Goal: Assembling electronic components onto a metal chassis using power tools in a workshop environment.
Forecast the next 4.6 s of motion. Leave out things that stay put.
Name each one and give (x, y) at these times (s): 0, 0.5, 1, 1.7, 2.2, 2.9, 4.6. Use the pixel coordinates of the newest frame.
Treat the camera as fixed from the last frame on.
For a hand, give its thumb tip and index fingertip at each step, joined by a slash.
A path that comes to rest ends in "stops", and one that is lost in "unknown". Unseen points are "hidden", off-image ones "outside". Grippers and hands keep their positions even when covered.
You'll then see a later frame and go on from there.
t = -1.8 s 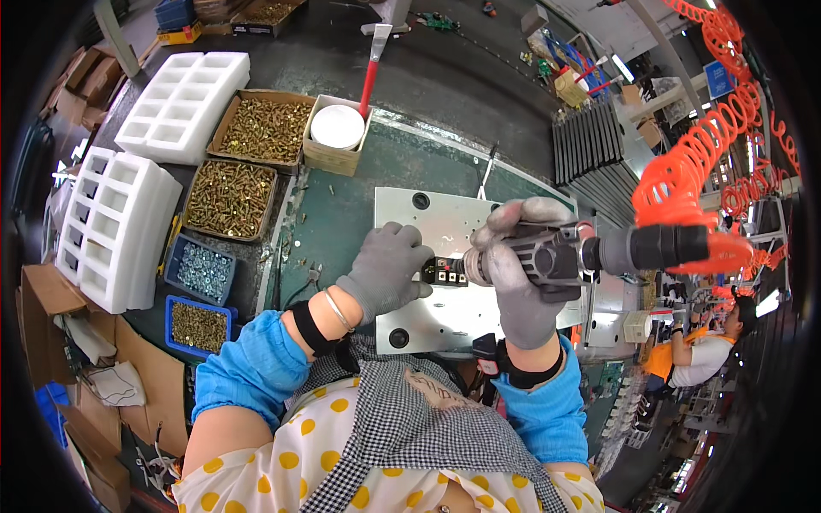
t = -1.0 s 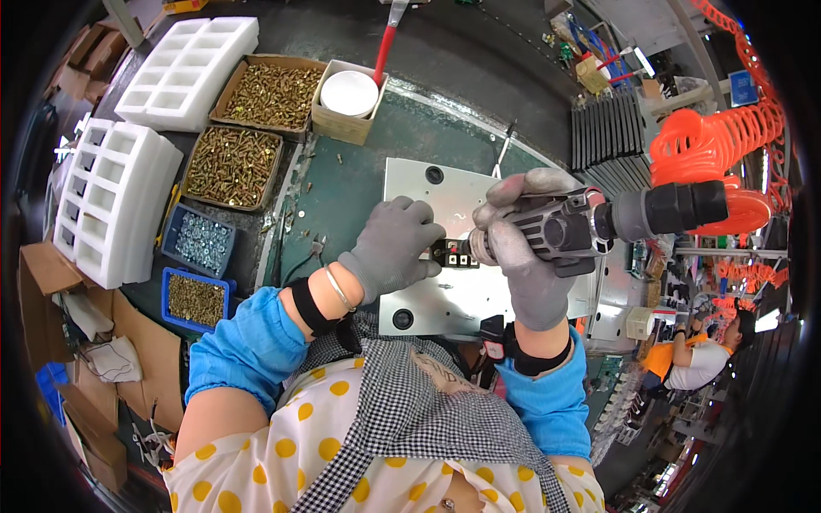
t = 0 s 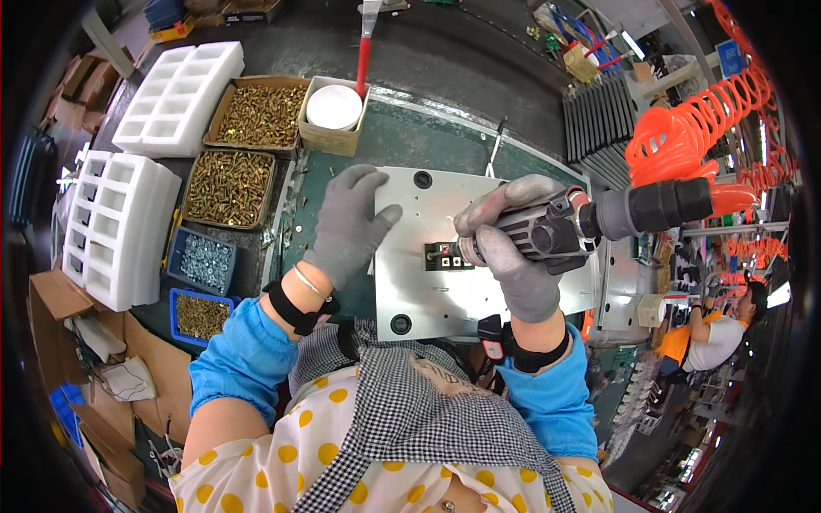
black pneumatic screwdriver: (562, 226) (553, 216) (546, 194) (544, 197) (547, 199) (555, 225) (504, 149)
silver metal chassis plate: (475, 267) (483, 271) (486, 276) (484, 279) (487, 284) (475, 277) (503, 296)
left hand: (399, 218)/(388, 182) (400, 206)/(367, 163) (397, 203)/(365, 160) (397, 204)/(364, 162) (397, 203)/(363, 162) (314, 222)/(297, 200) (372, 323)/(378, 303)
right hand: (476, 234)/(506, 196) (473, 229)/(501, 187) (472, 210)/(499, 172) (464, 214)/(494, 173) (471, 214)/(502, 175) (478, 234)/(511, 174) (447, 200)/(451, 153)

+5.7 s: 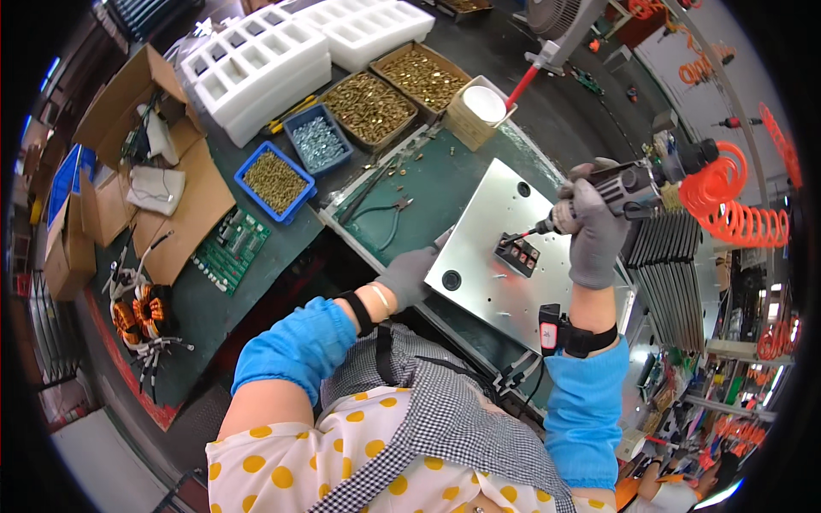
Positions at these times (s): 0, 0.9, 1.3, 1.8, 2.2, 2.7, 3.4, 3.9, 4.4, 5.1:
black pneumatic screwdriver: (631, 189) (621, 211) (611, 218) (613, 218) (626, 201) (622, 194) (622, 209) (631, 212) stops
left hand: (442, 281)/(441, 263) (486, 281)/(507, 271) (478, 250)/(504, 244) unknown
right hand: (581, 185)/(598, 162) (567, 206)/(590, 174) (549, 212)/(579, 182) (550, 213)/(580, 184) (570, 197)/(594, 173) (566, 191)/(590, 168) (564, 203)/(591, 178) (573, 204)/(601, 180) stops

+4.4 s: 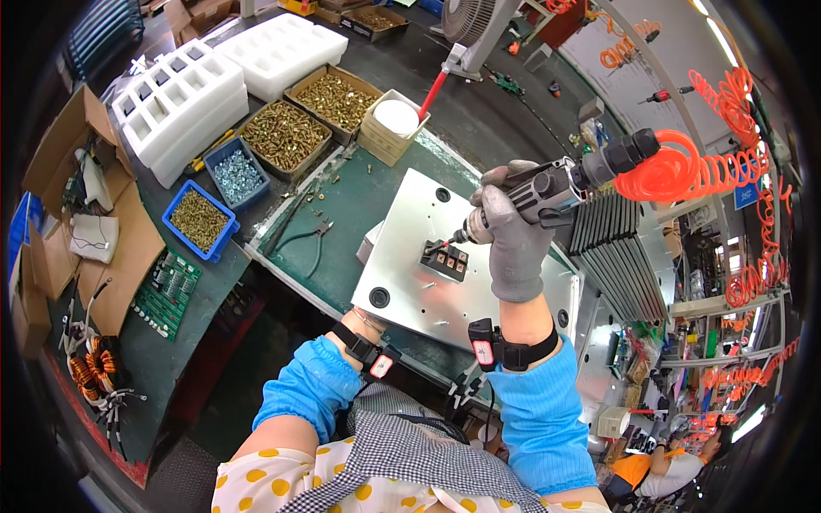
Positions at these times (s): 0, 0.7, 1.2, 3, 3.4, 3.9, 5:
black pneumatic screwdriver: (550, 190) (550, 189) (547, 187) (528, 192) (557, 191) (538, 184) (535, 173)
left hand: (409, 241)/(422, 219) (417, 248)/(421, 223) (433, 251)/(430, 224) unknown
right hand: (487, 192)/(515, 166) (488, 191)/(516, 165) (487, 191)/(514, 165) (466, 195)/(491, 169) (506, 193)/(523, 164) (486, 193)/(505, 159) (480, 182)/(500, 152)

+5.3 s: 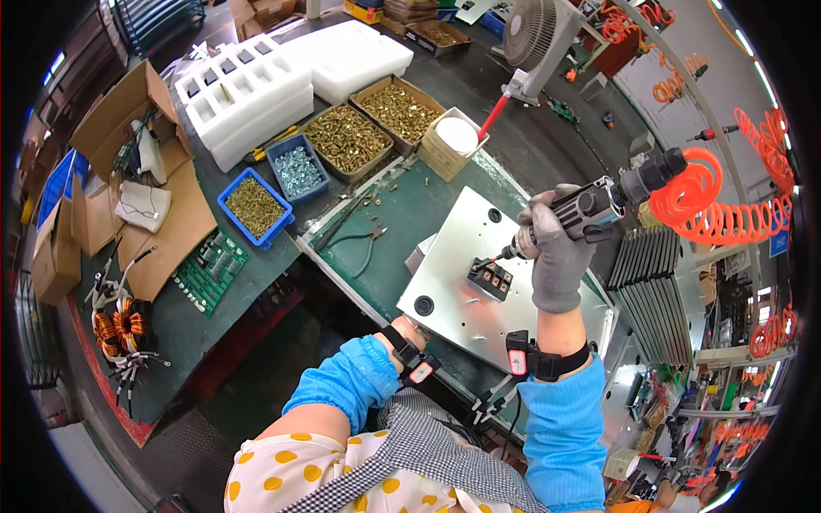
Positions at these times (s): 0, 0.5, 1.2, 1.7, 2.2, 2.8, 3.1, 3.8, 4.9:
black pneumatic screwdriver: (590, 209) (594, 212) (641, 306) (629, 276) (617, 246) (618, 234) (689, 296) (604, 399) (578, 390)
silver metal chassis plate: hidden hidden hidden hidden hidden hidden (596, 345) (569, 338) (540, 330)
right hand: (539, 210)/(560, 188) (541, 211)/(564, 187) (595, 282)/(622, 268) (577, 261)/(602, 244) (558, 245)/(580, 220) (564, 230)/(572, 216) (643, 299)/(652, 274) (573, 404)/(577, 401) (555, 391)/(573, 391)

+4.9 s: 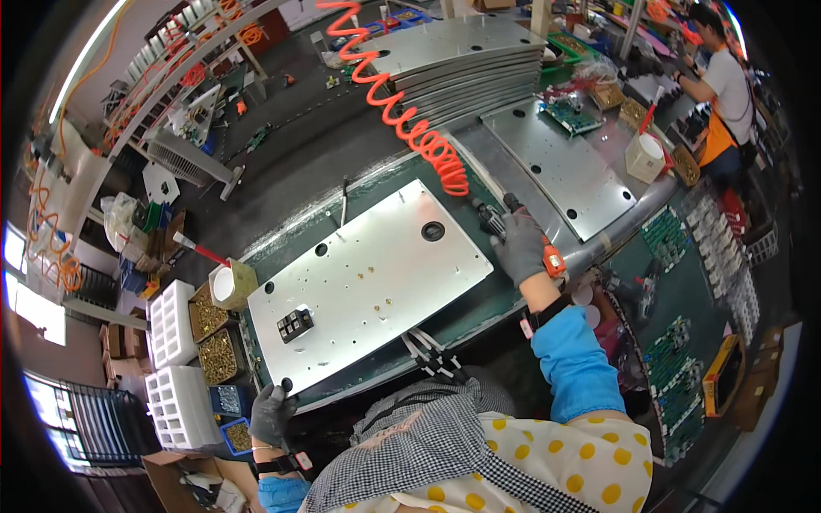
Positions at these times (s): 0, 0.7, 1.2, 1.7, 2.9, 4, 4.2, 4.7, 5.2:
silver metal chassis plate: (363, 290) (366, 290) (358, 286) (363, 290) (346, 292) stops
left hand: (279, 386)/(287, 389) (281, 386)/(292, 383) (283, 388)/(298, 378) (280, 389)/(295, 379) (311, 495)/(308, 487) outside (205, 512)/(202, 512) (209, 486)/(201, 482) (213, 495)/(214, 497)
right hand: (496, 244)/(506, 222) (431, 293)/(437, 267) (481, 266)/(479, 247) (491, 246)/(482, 237) (417, 264)/(417, 252) (332, 378)/(329, 375) (357, 381)/(356, 378) (402, 386)/(403, 377) (373, 398)/(374, 388)

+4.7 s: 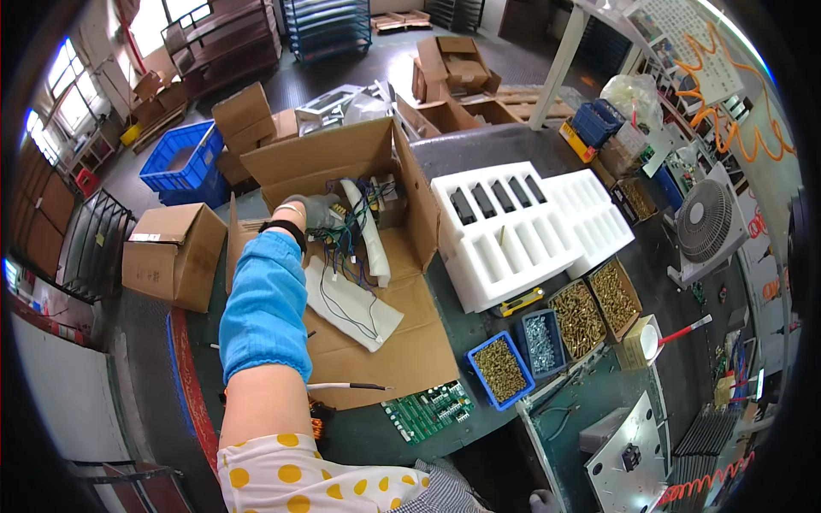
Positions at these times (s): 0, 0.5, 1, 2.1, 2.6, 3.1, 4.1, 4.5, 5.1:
silver metal chassis plate: (631, 469) (631, 469) (631, 469) (631, 469) (631, 469) (620, 472) (612, 474) stops
transformer with blue wires: (333, 221) (327, 236) (318, 237) (293, 342) (591, 444) (637, 477) (618, 484) (624, 493) (613, 494)
left hand: (344, 223)/(341, 201) (330, 230)/(319, 223) (318, 272)/(324, 223) (270, 363)/(291, 318) (586, 473)/(599, 428) (640, 495)/(653, 474) (659, 476)/(658, 450) (659, 476)/(669, 450) (611, 501)/(651, 469)
right hand: (532, 498)/(533, 493) (533, 488)/(535, 481) (529, 488)/(531, 482) (526, 480)/(529, 472) outside/(622, 507) outside outside/(647, 494) (641, 492)/(661, 470) (639, 511)/(652, 496)

